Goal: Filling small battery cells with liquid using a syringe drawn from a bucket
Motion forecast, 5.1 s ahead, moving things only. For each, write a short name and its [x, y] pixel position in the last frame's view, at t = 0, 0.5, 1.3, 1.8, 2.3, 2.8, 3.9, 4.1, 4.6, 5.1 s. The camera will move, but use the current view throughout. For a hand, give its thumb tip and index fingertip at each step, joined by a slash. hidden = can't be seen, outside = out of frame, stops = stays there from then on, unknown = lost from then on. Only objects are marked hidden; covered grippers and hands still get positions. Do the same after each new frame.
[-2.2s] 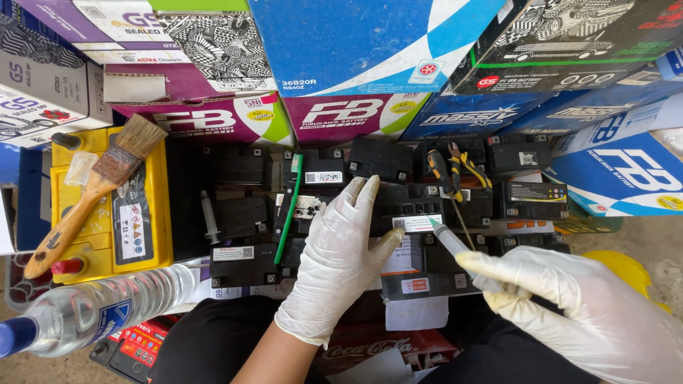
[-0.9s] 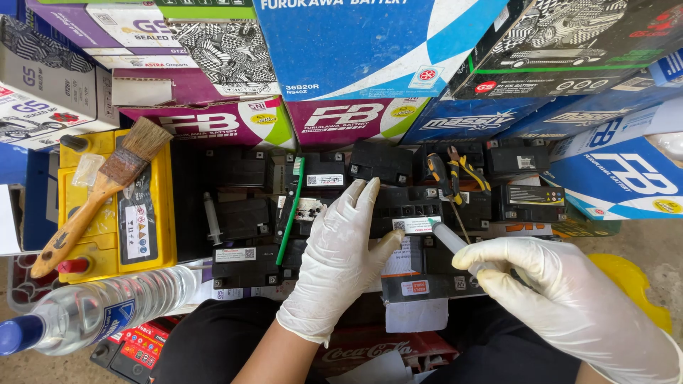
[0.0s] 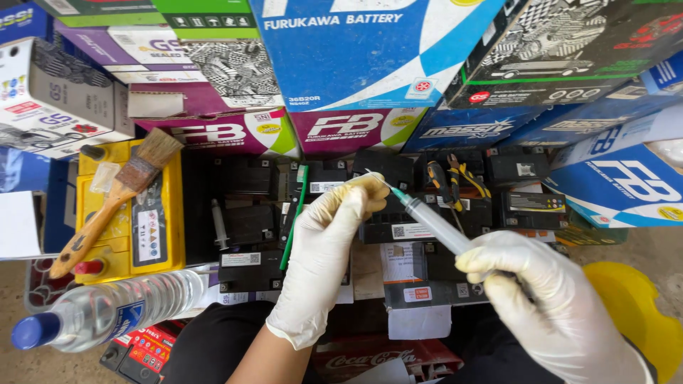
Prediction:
clear plastic syringe with green needle hub: [441, 229] [382, 250] [376, 270] [376, 272] [374, 271] [381, 273] outside outside [656, 352] [634, 338]
left hand: [359, 194]/[378, 181] [333, 189]/[345, 172] [352, 220]/[362, 208] [352, 221]/[359, 205] [349, 215]/[349, 186] [357, 212]/[354, 177] outside outside/[649, 364] [648, 354]/[609, 349] [638, 342]/[599, 338]
right hand: [487, 275]/[465, 264] [410, 296]/[412, 292] [380, 300]/[364, 284] [382, 302]/[368, 282] [378, 305]/[366, 286] [382, 310]/[369, 290] outside outside [638, 371]/[637, 346] [623, 354]/[620, 331]

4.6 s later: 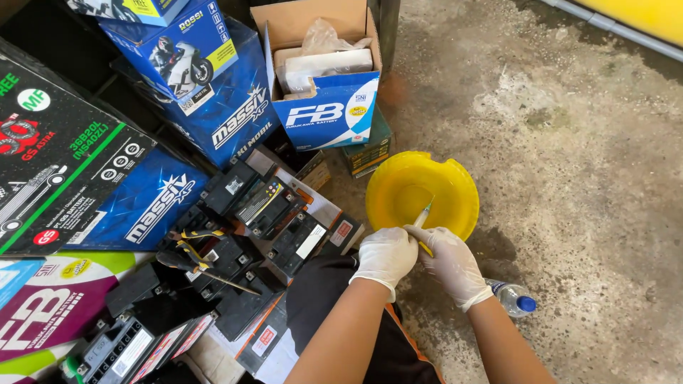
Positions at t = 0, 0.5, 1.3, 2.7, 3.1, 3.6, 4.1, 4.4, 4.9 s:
right hand: [418, 249]/[407, 231] [415, 239]/[404, 223] [412, 232]/[404, 215] [418, 222]/[412, 208] stops

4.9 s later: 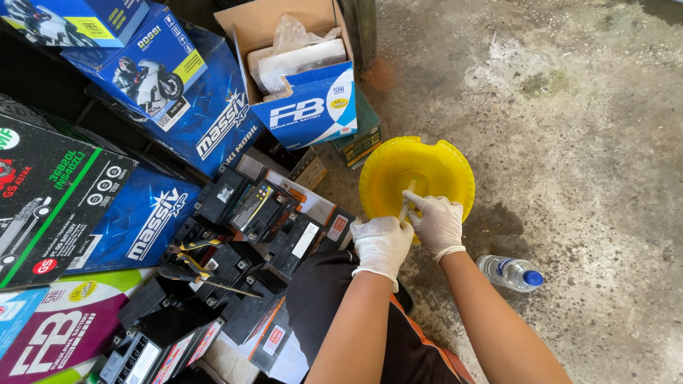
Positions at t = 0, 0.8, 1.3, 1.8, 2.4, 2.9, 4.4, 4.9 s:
clear plastic syringe with green needle hub: [407, 202] [406, 201] [406, 201] [406, 202] [410, 205] [414, 209] outside outside
left hand: [404, 220]/[392, 235] [405, 223]/[394, 235] [404, 221]/[393, 234] [406, 223]/[394, 234] [415, 226]/[403, 238] [422, 232]/[402, 249] outside outside
right hand: [409, 212]/[405, 197] [408, 211]/[405, 196] [407, 212]/[404, 197] [408, 214]/[403, 197] [408, 214]/[407, 197] [412, 218]/[410, 202] outside outside

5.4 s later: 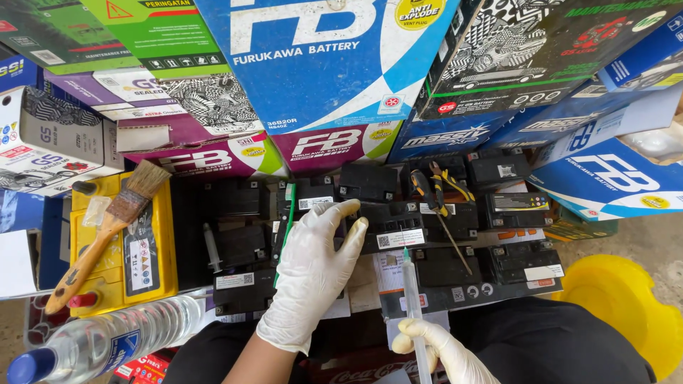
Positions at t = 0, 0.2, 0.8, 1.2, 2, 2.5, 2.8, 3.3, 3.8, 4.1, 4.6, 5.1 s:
clear plastic syringe with green needle hub: [412, 299] [412, 300] [423, 288] [432, 280] stops
left hand: [362, 223]/[357, 203] [361, 221]/[356, 202] [376, 211]/[369, 199] [376, 200]/[381, 199] [360, 199]/[375, 187] stops
right hand: [410, 348]/[396, 323] [409, 376]/[398, 323] [414, 289]/[404, 320] [449, 323]/[423, 265] [463, 324]/[424, 284] [455, 328]/[419, 292] [454, 326]/[417, 293] [458, 323]/[416, 294] [455, 328]/[417, 292] [454, 328]/[418, 290] [453, 328]/[419, 289] [461, 323]/[424, 286]

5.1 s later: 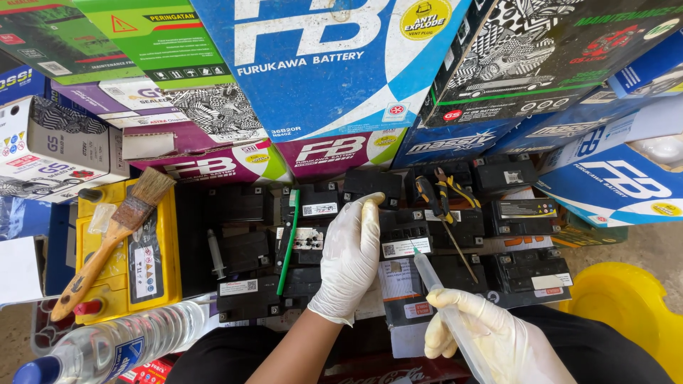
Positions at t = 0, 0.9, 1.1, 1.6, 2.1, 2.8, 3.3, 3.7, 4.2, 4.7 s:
left hand: [370, 206]/[382, 196] [369, 206]/[382, 197] [370, 206]/[382, 196] [369, 205]/[382, 197] [370, 206]/[383, 198] [342, 207]/[375, 195] [337, 204]/[377, 193] [339, 203]/[377, 193] [343, 204]/[377, 194] [346, 204]/[378, 194]
right hand: [469, 334]/[431, 295] outside/[435, 292] outside/[434, 292] outside/[435, 295] [454, 334]/[425, 306] [449, 335]/[422, 302] [445, 383]/[424, 300] [450, 380]/[427, 299] [453, 368]/[429, 298] [478, 381]/[428, 298]

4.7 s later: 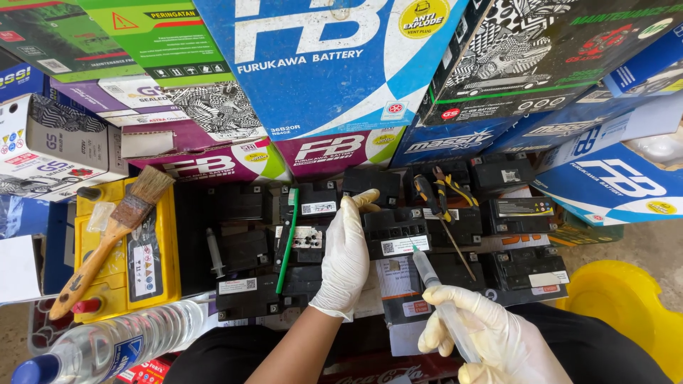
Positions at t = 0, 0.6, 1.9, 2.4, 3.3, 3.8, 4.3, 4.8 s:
right hand: [475, 378]/[426, 296] [455, 360]/[427, 296] [451, 345]/[432, 290] [474, 351]/[429, 289] [471, 348]/[431, 287] [480, 352]/[428, 284] [471, 348]/[429, 289] [476, 350]/[429, 288]

